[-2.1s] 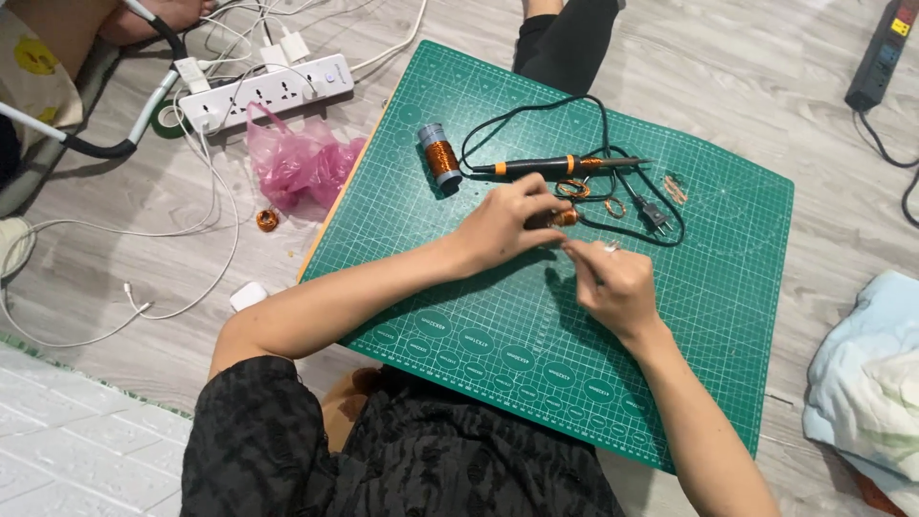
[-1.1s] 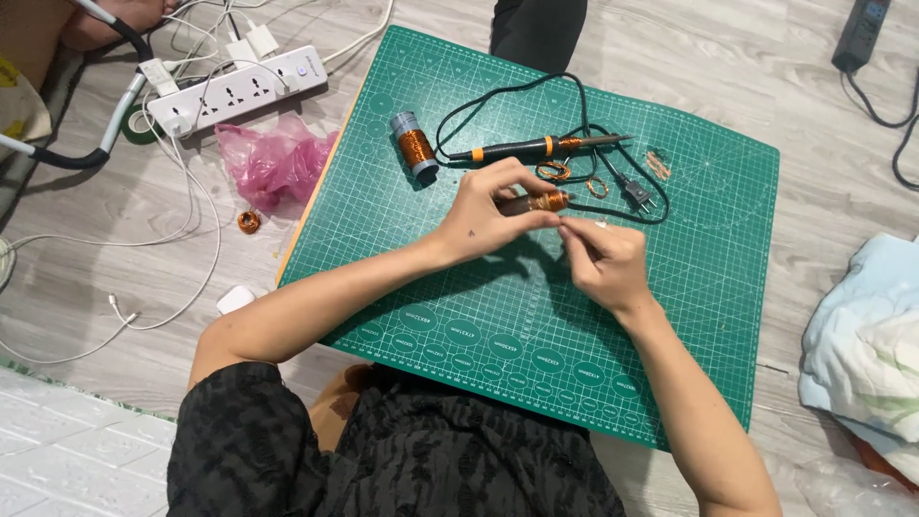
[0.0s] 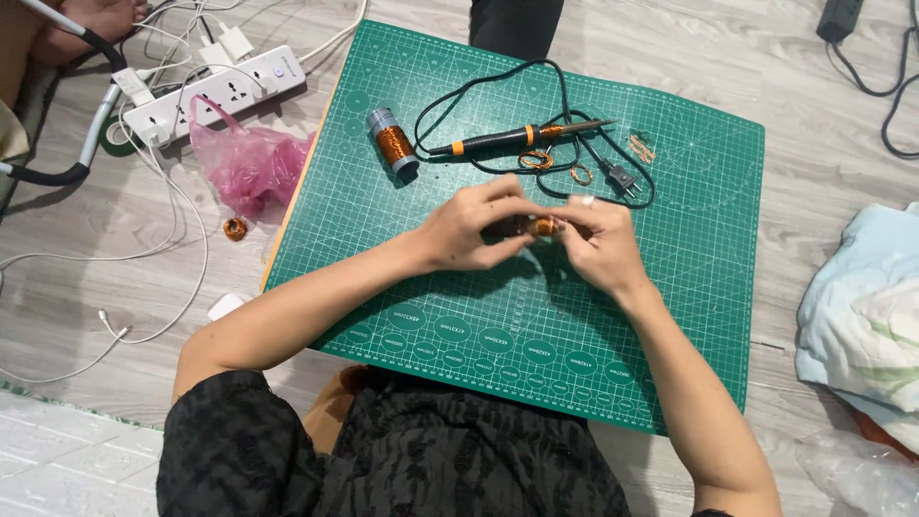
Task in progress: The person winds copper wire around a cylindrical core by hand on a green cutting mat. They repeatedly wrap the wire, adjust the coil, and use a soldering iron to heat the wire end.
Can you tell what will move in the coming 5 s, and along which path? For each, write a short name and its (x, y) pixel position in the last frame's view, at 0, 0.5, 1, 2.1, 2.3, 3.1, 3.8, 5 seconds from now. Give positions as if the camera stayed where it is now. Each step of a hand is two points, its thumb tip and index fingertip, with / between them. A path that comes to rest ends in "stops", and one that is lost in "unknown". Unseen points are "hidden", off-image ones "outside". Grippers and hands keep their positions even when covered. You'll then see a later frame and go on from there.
dark cylindrical core wound with copper wire: (531, 225) (522, 210) (527, 235) (520, 206) (514, 221) (520, 236) (512, 209) (518, 238)
left hand: (530, 237)/(544, 211) (520, 218)/(527, 198) (540, 251)/(547, 219) (528, 209)/(533, 196) (528, 230)/(531, 216) (535, 251)/(539, 230) (526, 217)/(531, 196) (534, 251)/(537, 240)

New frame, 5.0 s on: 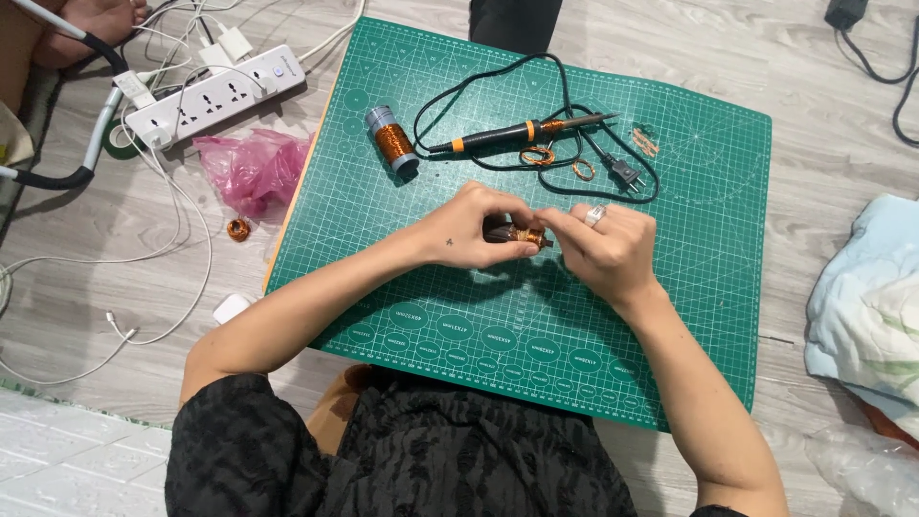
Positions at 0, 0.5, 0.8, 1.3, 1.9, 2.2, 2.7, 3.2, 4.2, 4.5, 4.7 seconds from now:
dark cylindrical core wound with copper wire: (517, 234) (518, 236) (517, 229) (511, 206) (509, 219) (508, 223) (511, 230) (512, 230) (512, 210) (512, 205) (508, 198)
left hand: (534, 247)/(537, 235) (534, 248)/(539, 231) (535, 242)/(545, 209) (533, 213)/(538, 191) (528, 231)/(530, 219) (524, 236)/(529, 234) (526, 242)/(535, 231) (532, 247)/(534, 227) (533, 217)/(538, 194) (534, 211)/(536, 190) (533, 199)/(534, 180)
right hand: (550, 207)/(548, 218) (548, 224)/(544, 212) (544, 225)/(542, 215) (546, 224)/(537, 224) (553, 216)/(543, 224) (544, 218)/(543, 229) stops

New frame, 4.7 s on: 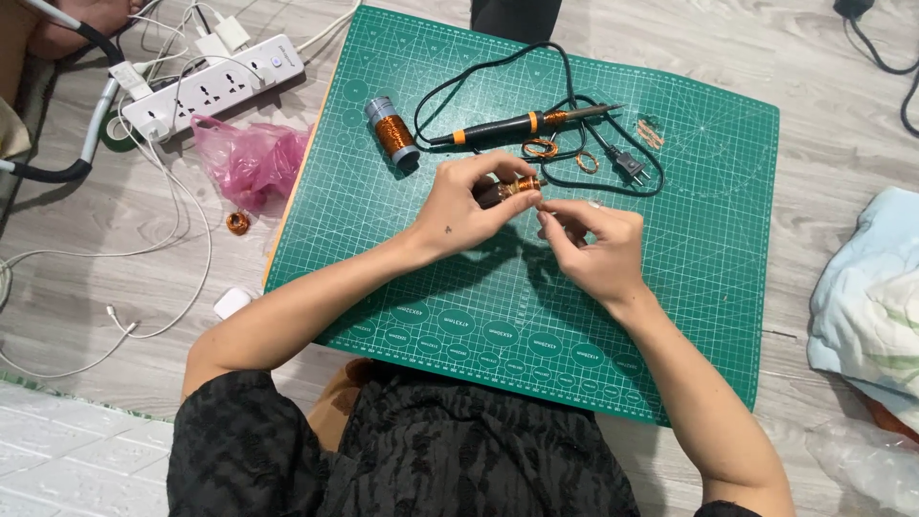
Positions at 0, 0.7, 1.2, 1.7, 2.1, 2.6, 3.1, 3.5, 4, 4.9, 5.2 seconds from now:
dark cylindrical core wound with copper wire: (510, 190) (498, 165) (485, 153) (482, 143) (484, 146) (516, 222) (514, 220) (514, 210) (517, 191) (519, 193) (517, 207)
left hand: (535, 191)/(536, 171) (514, 157)/(520, 150) (501, 142)/(504, 133) (506, 140)/(502, 126) (504, 147)/(504, 131) (544, 236)/(542, 216) (543, 233)/(543, 214) (541, 219)/(542, 199) (535, 193)/(541, 181) (534, 200)/(545, 176) (529, 218)/(537, 200)
right hand: (547, 211)/(540, 208) (551, 218)/(548, 173) (554, 229)/(533, 204) (568, 225)/(543, 218) (569, 232)/(548, 235) (553, 228)/(541, 189) (532, 230)/(538, 221) (560, 217)/(536, 203) (561, 213)/(538, 200) (561, 215)/(542, 212) (559, 208)/(550, 217)

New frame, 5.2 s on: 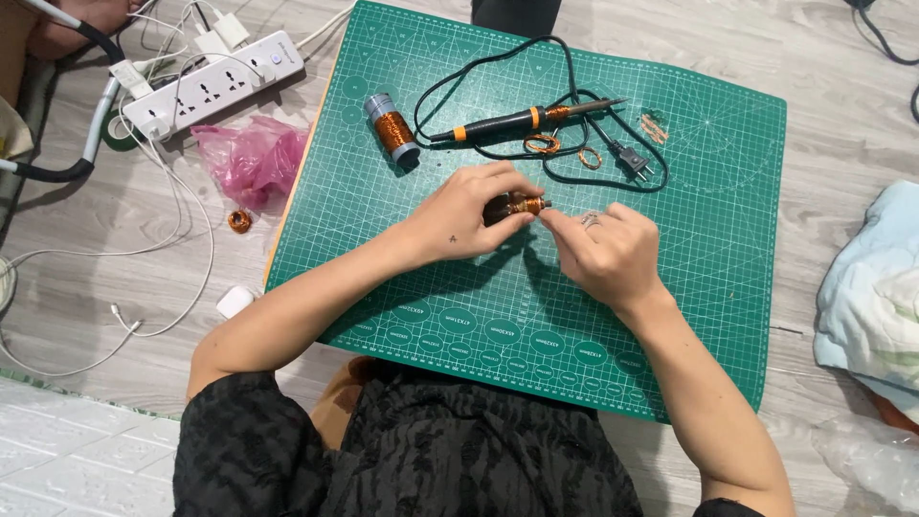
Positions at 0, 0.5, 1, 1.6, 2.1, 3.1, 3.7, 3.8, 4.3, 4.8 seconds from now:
dark cylindrical core wound with copper wire: (517, 205) (517, 227) (523, 227) (521, 207) (519, 200) (517, 227) (523, 230) (517, 222) (520, 203) (522, 206)
left hand: (529, 216)/(537, 197) (533, 242)/(533, 222) (535, 239)/(538, 209) (541, 217)/(546, 189) (531, 209)/(539, 190) (531, 240)/(537, 225) (545, 244)/(549, 224) (541, 237)/(545, 217) (529, 195)/(537, 195) (533, 199)/(540, 198)

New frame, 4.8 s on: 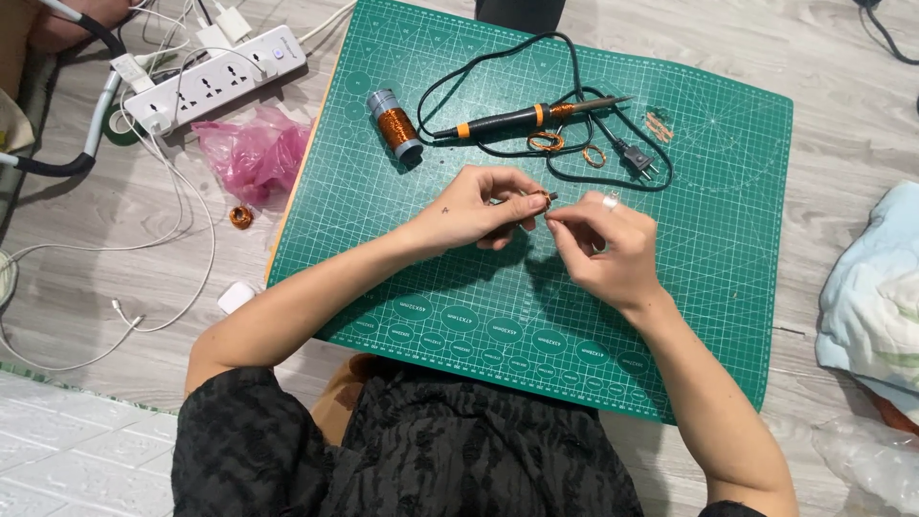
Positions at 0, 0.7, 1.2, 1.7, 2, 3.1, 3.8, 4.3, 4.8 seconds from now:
dark cylindrical core wound with copper wire: (527, 204) (530, 224) (523, 223) (527, 231) (529, 231) (526, 195) (526, 215) (526, 225) (522, 223)
left hand: (537, 197)/(545, 196) (528, 217)/(540, 228) (544, 238)/(546, 215) (543, 239)/(550, 219) (542, 239)/(551, 220) (534, 192)/(544, 190) (534, 203)/(542, 219) (535, 213)/(548, 226) (535, 218)/(551, 218)

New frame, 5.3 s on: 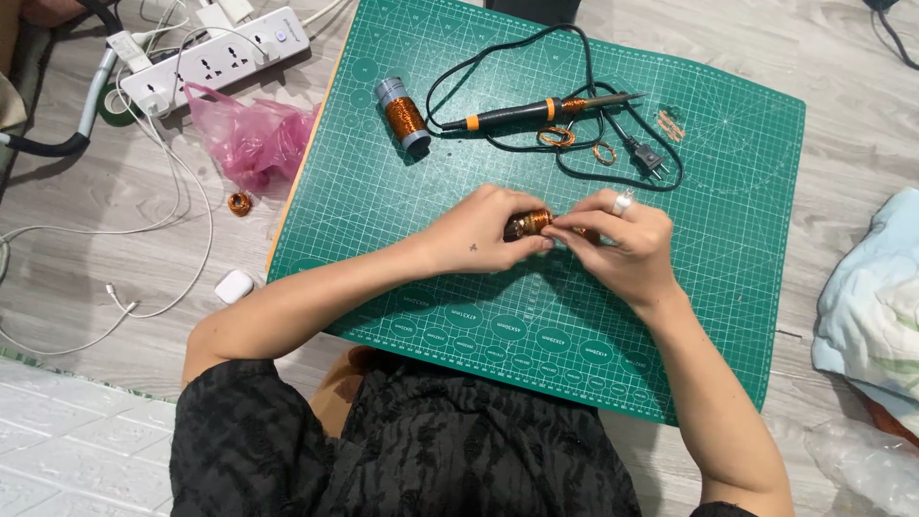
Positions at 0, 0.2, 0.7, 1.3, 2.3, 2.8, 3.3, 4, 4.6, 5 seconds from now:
left hand: (543, 239)/(545, 217) (546, 240)/(545, 215) (544, 232)/(544, 218) (541, 236)/(553, 201) (553, 218)/(550, 192) (543, 226)/(545, 201) (552, 239)/(557, 199) (546, 218)/(547, 190) (548, 235)/(550, 213) (546, 238)/(544, 218)
right hand: (551, 221)/(556, 226) (553, 222)/(557, 224) (557, 212)/(556, 217) (569, 200)/(567, 208) (564, 212)/(561, 215) (566, 215)/(558, 219) (569, 200)/(568, 206) (566, 213)/(562, 217) (563, 203)/(564, 208) (568, 193)/(570, 202)

